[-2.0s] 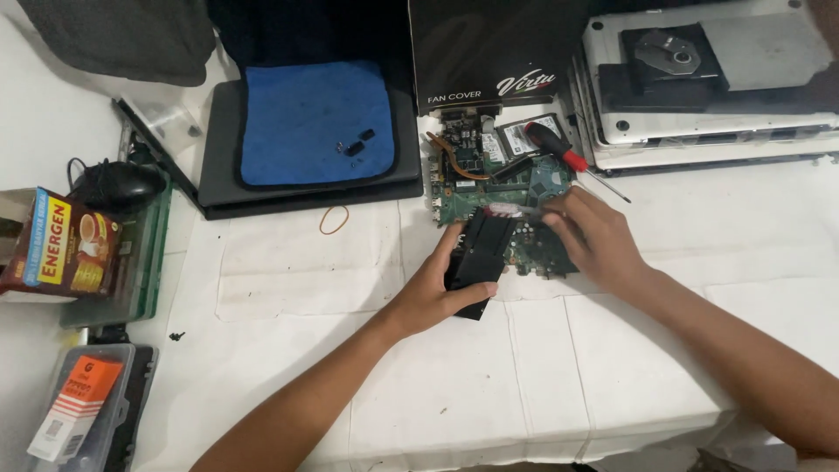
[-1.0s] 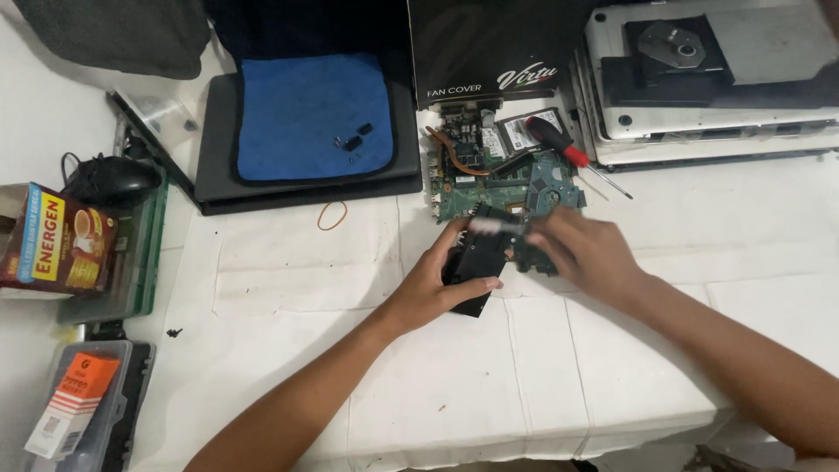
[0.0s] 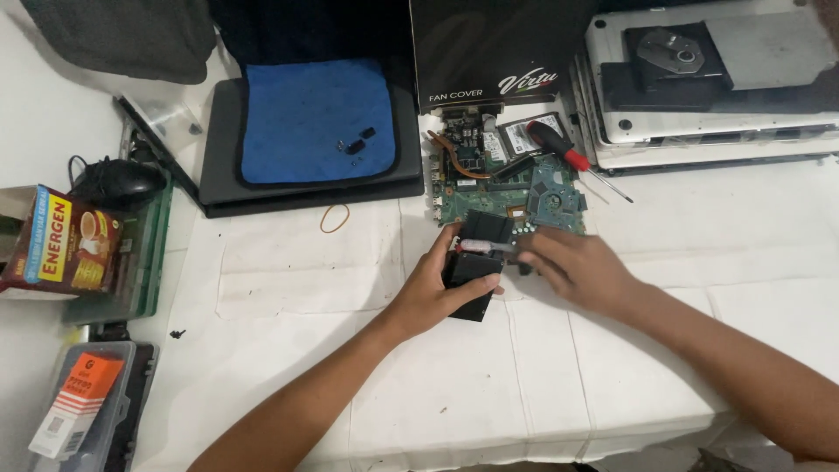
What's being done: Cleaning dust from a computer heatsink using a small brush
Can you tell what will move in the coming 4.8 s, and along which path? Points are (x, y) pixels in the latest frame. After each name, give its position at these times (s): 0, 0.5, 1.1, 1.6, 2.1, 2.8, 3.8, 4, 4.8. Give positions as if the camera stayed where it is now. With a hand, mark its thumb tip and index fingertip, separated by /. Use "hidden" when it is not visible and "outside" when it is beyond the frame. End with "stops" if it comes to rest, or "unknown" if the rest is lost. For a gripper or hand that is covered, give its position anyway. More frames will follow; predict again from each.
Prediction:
black finned heatsink: (477, 264) (469, 259) (456, 252) (466, 258) (471, 258) stops
toothbrush with red and white bristles: (510, 248) (519, 235) (517, 238) (520, 217) (525, 214) (508, 241) (518, 250) (512, 271) (520, 251)
left hand: (501, 290)/(489, 229) (494, 277)/(480, 221) (479, 259)/(471, 225) (490, 267)/(481, 233) (499, 284)/(484, 234) (494, 289)/(481, 230) (491, 285)/(476, 217) (490, 286)/(474, 219) (496, 293)/(474, 215)
right hand: (529, 251)/(527, 248) (536, 237)/(533, 231) (535, 235)/(534, 228) (541, 233)/(529, 221) (544, 228)/(537, 223) (537, 240)/(527, 230) (535, 254)/(529, 249) (533, 260)/(527, 258) (540, 239)/(534, 235)

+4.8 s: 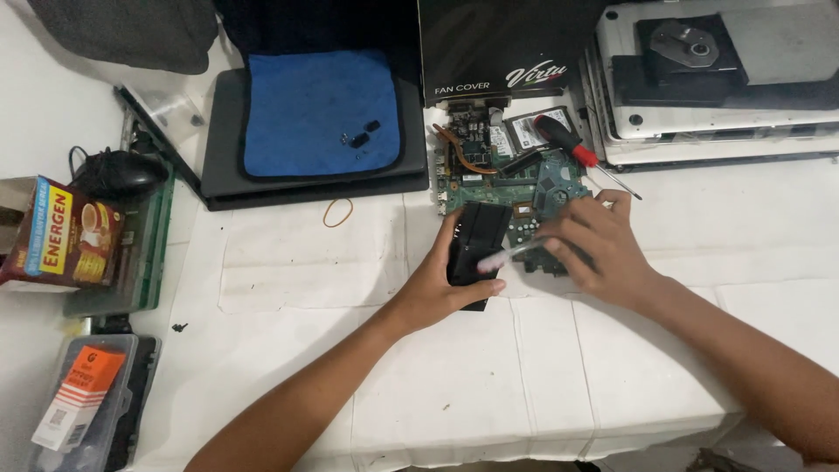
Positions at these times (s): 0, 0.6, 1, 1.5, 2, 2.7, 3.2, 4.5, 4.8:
toothbrush with red and white bristles: (526, 246) (533, 220) (524, 252) (533, 219) (546, 204) (521, 236) (528, 219) (512, 238) (529, 225)
right hand: (547, 235)/(540, 230) (550, 227)/(547, 226) (548, 240)/(539, 239) (552, 219)/(544, 213) (562, 210)/(554, 204) (546, 230)/(541, 224) (551, 230)/(544, 221) (553, 243)/(529, 232) (569, 239)/(546, 222)

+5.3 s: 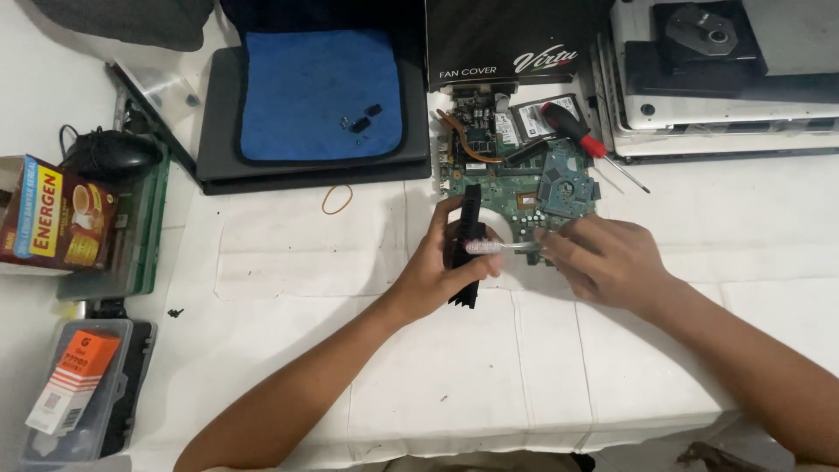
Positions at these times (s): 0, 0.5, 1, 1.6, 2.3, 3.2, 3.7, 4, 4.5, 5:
toothbrush with red and white bristles: (516, 246) (539, 212) (514, 248) (546, 212) (525, 253) (520, 230) (529, 222) (542, 208) (509, 275) (522, 250)
left hand: (497, 264)/(475, 204) (506, 284)/(484, 199) (507, 284)/(486, 198) (506, 287)/(489, 200) (460, 209)/(487, 200) (463, 207)/(490, 213) (465, 215)/(487, 217) (466, 214)/(493, 211) (468, 208)/(494, 214) (468, 206)/(496, 209)
right hand: (553, 244)/(540, 233) (565, 231)/(559, 220) (553, 243)/(545, 239) (573, 220)/(566, 202) (547, 250)/(543, 238) (550, 235)/(546, 224) (553, 239)/(544, 224) (560, 229)/(560, 213) (535, 270)/(544, 256) (545, 251)/(552, 232)

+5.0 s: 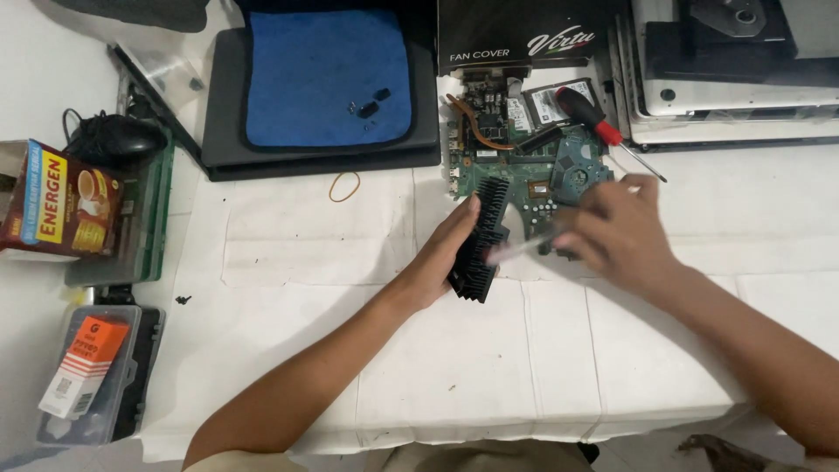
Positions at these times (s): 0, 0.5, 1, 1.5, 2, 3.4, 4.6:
toothbrush with red and white bristles: (531, 244) (530, 243) (512, 281) (552, 216) (503, 295) (519, 268) (505, 291)
left hand: (478, 199)/(505, 202) (478, 201)/(503, 205) (480, 202)/(507, 205) (481, 199)/(505, 214) (484, 207)/(510, 213) (488, 206)/(514, 221) (495, 214)/(520, 230)
right hand: (554, 246)/(562, 226) (551, 251)/(561, 231) (534, 277)/(543, 251) (563, 234)/(573, 213) (527, 285)/(536, 261) (544, 265)/(554, 240) (530, 280)/(544, 258)

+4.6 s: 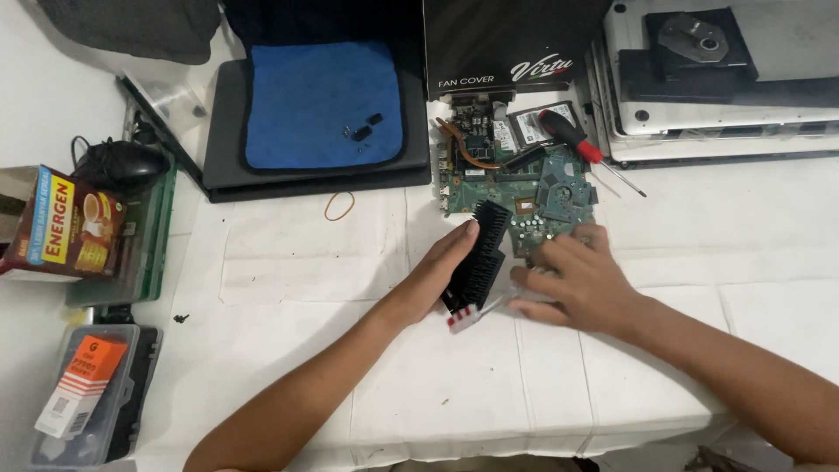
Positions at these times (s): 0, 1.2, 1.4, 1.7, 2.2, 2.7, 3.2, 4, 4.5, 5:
toothbrush with red and white bristles: (494, 304) (526, 246) (506, 279) (548, 217) (497, 301) (523, 252) (548, 218) (513, 275) (507, 290) (526, 248)
left hand: (479, 230)/(505, 245) (480, 227)/(501, 226) (482, 227)/(502, 227) (489, 233)/(508, 232) (493, 229)/(504, 231) (484, 236)/(498, 235) (488, 228)/(502, 241) (471, 224)/(495, 238) stops
right hand: (517, 293)/(531, 271) (545, 252)/(557, 231) (524, 281)/(533, 258) (553, 235)/(567, 216) (515, 294)/(528, 271) (543, 254)/(556, 235) (558, 235)/(571, 216) (528, 281)/(536, 254) (524, 286)/(533, 262) (532, 261)/(544, 240)

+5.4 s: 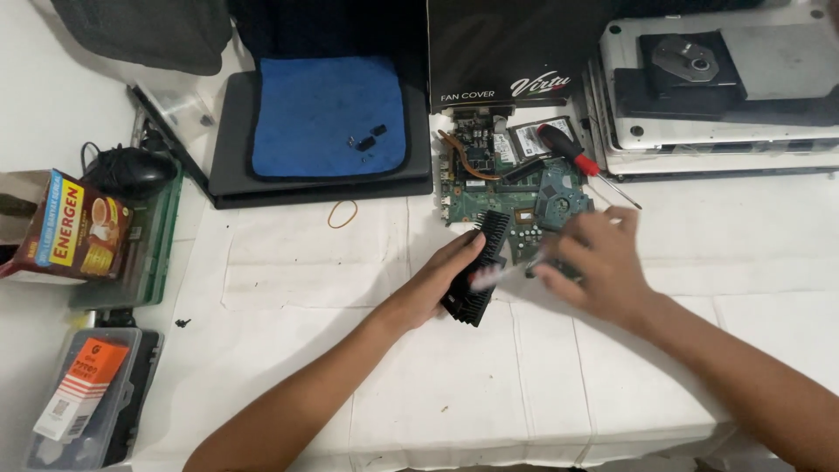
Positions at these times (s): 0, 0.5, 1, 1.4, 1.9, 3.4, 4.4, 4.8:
toothbrush with red and white bristles: (516, 267) (500, 309) (512, 285) (505, 297) (511, 284) (506, 295) (510, 289) (514, 281)
right hand: (530, 276)/(546, 258) (517, 300)/(534, 281) (530, 282)/(545, 261) (524, 297)/(535, 272) (529, 285)/(542, 261) (522, 298)/(533, 273) (527, 289)/(540, 267) (531, 280)/(543, 257)

